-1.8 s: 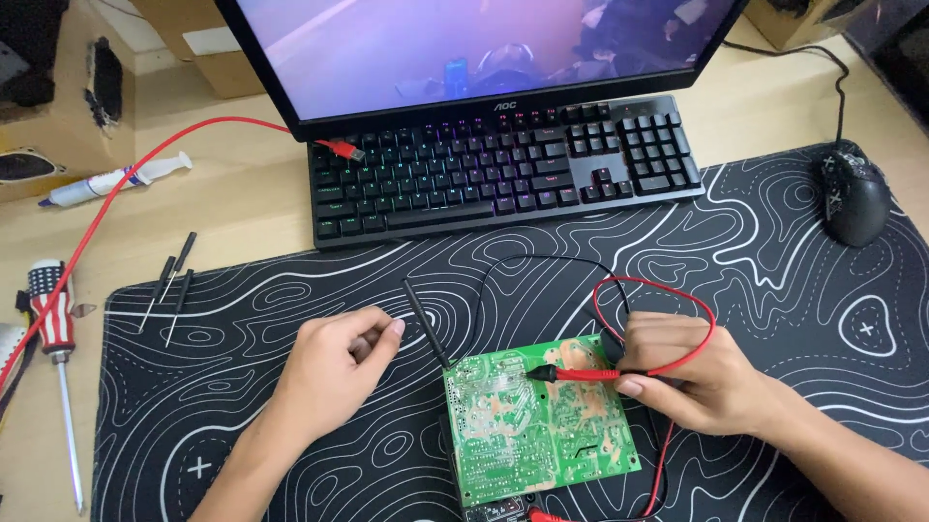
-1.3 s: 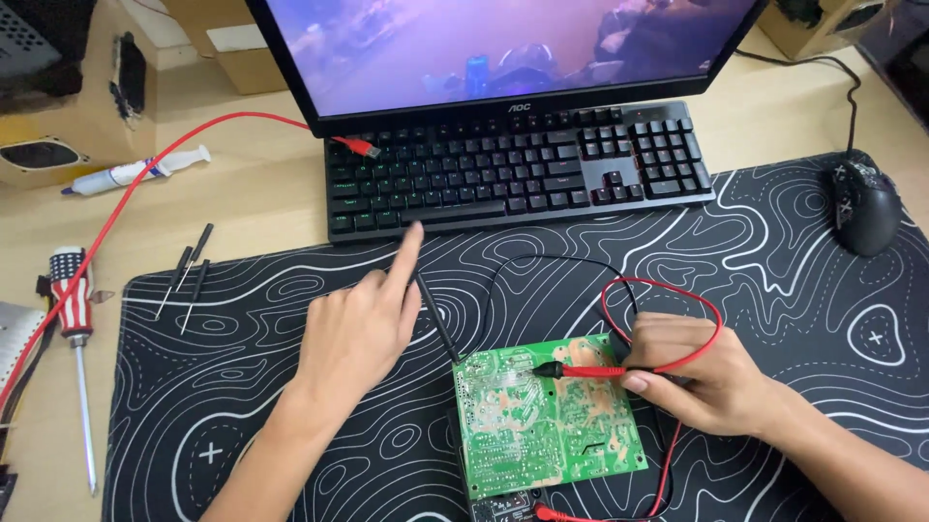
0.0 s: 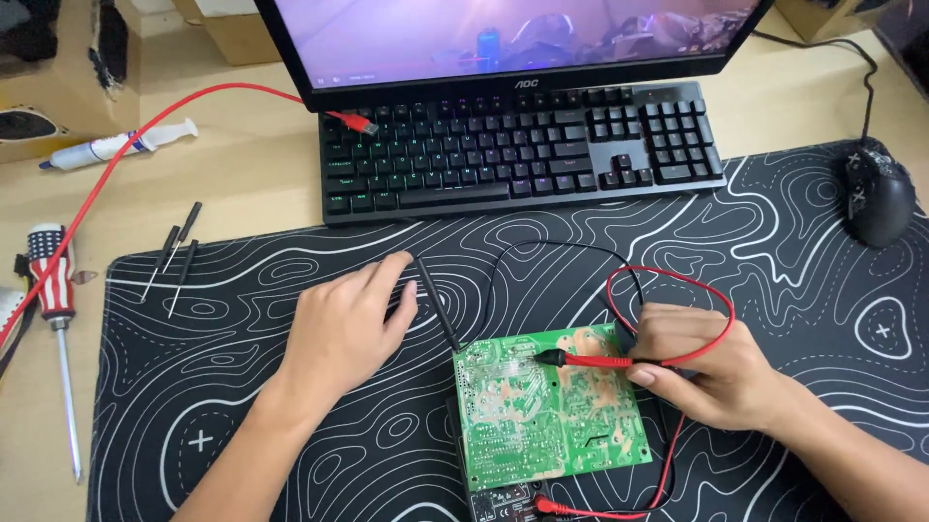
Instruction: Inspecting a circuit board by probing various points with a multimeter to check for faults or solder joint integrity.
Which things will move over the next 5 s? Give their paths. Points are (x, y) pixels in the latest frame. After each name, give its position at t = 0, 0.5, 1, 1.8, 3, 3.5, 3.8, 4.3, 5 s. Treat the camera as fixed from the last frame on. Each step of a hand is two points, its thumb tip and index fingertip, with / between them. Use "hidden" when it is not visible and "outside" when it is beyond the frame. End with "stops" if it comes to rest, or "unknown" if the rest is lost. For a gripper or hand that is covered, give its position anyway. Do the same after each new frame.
red multimeter probe: (601, 361) (598, 355) (596, 354) (598, 359) (600, 359) (602, 360) (604, 365) (607, 374) (608, 379)
left hand: (408, 285)/(406, 261) (407, 284)/(406, 262) (408, 285)/(406, 261) (408, 285)/(406, 259) (416, 265)/(406, 192) (411, 275)/(410, 209) (409, 276)/(409, 204) stops
right hand: (633, 369)/(638, 377) (631, 363)/(633, 369) (629, 368)/(633, 376) (629, 370)/(635, 375) (627, 370)/(630, 374) (630, 371)/(634, 376) (632, 374)/(637, 381) (634, 382)/(645, 388) (636, 386)/(652, 394)

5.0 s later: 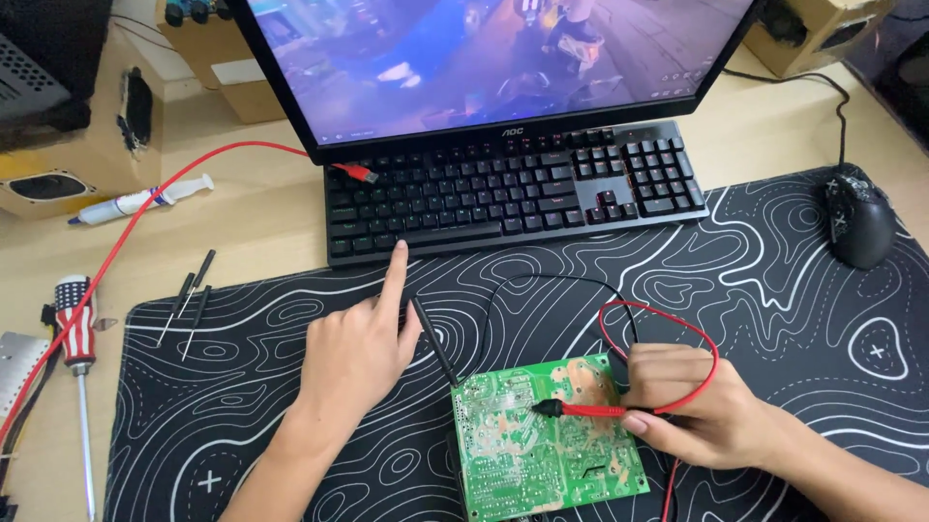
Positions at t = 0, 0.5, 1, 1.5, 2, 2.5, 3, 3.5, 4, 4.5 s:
black multimeter probe: (434, 339) (434, 339) (434, 339) (434, 339) (434, 339) (434, 339) (434, 339) (434, 339) (428, 343) (413, 358)
left hand: (408, 312)/(402, 245) (407, 313)/(407, 245) (409, 312)/(405, 234) (412, 313)/(405, 251) (409, 311)/(403, 240) (409, 311)/(404, 236) (412, 317)/(403, 252) (411, 328)/(412, 348) (451, 359)/(449, 383) (443, 368)/(439, 390)
right hand: (623, 418)/(642, 425) (625, 421)/(642, 428) (624, 421)/(641, 430) (626, 419)/(641, 428) (624, 415)/(639, 423) (625, 417)/(640, 424) (627, 418)/(648, 426) (626, 415)/(637, 420) (615, 419)/(629, 422) (621, 422)/(587, 392)

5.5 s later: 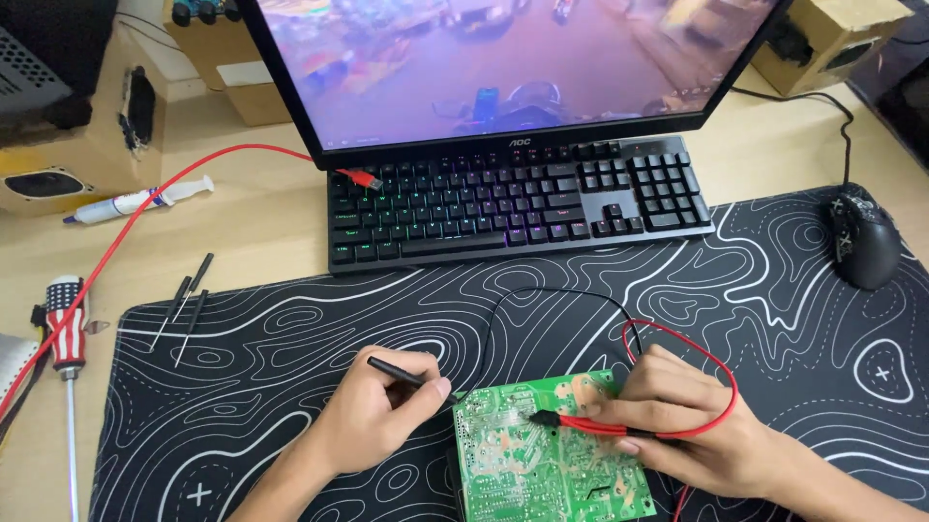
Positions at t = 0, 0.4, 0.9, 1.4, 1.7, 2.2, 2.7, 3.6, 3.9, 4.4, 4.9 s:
red multimeter probe: (598, 428) (599, 425) (604, 421) (600, 423) (602, 429) (646, 412) (645, 393) (631, 391) (630, 392) (626, 398) (633, 396)
left hand: (448, 383)/(414, 419) (445, 379)/(431, 419) (445, 375)/(422, 419) (445, 374)/(425, 417) (442, 370)/(419, 417) stops
right hand: (622, 443)/(592, 412) (625, 439)/(593, 410) (628, 437)/(595, 408) (623, 440)/(590, 409) (626, 446)/(591, 415) (656, 420)/(638, 405) (656, 404)/(634, 387) (651, 406)/(626, 389) (652, 407)/(628, 392) (647, 414)/(621, 397) (655, 409)/(632, 394)

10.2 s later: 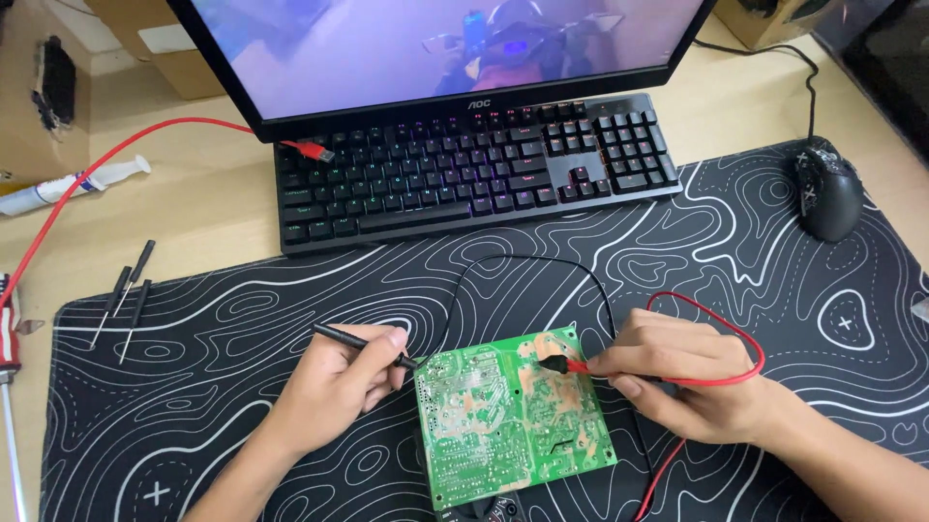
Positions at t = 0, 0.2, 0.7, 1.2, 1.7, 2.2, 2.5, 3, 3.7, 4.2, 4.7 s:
red multimeter probe: (599, 368) (611, 362) (627, 357) (626, 350) (624, 351) (624, 351) (612, 337) (607, 326) (601, 322) (604, 317) (610, 320)
right hand: (620, 382)/(594, 370) (631, 373)/(606, 361) (643, 363)/(622, 355) (641, 356)/(622, 348) (638, 356)/(619, 348) (638, 358)/(619, 349) (610, 342)/(596, 336) (600, 330)/(595, 330) (574, 346)/(577, 337) stops

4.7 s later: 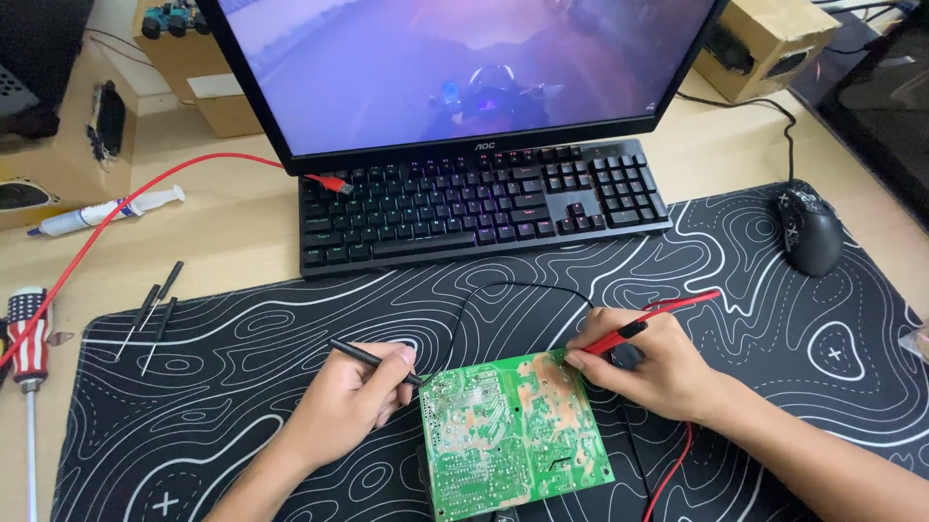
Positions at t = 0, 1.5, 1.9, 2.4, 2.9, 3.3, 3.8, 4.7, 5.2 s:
red multimeter probe: (605, 342) (610, 341) (613, 330) (617, 362) (627, 387) (632, 388) (633, 389) (633, 379) (633, 377)
right hand: (572, 360)/(572, 355) (580, 357)/(582, 364) (585, 344)/(580, 344) (575, 378)/(580, 376) (579, 386)/(586, 390) (583, 387)/(589, 392) (583, 386)/(587, 389) (585, 373)/(581, 379) (584, 373)/(579, 378)

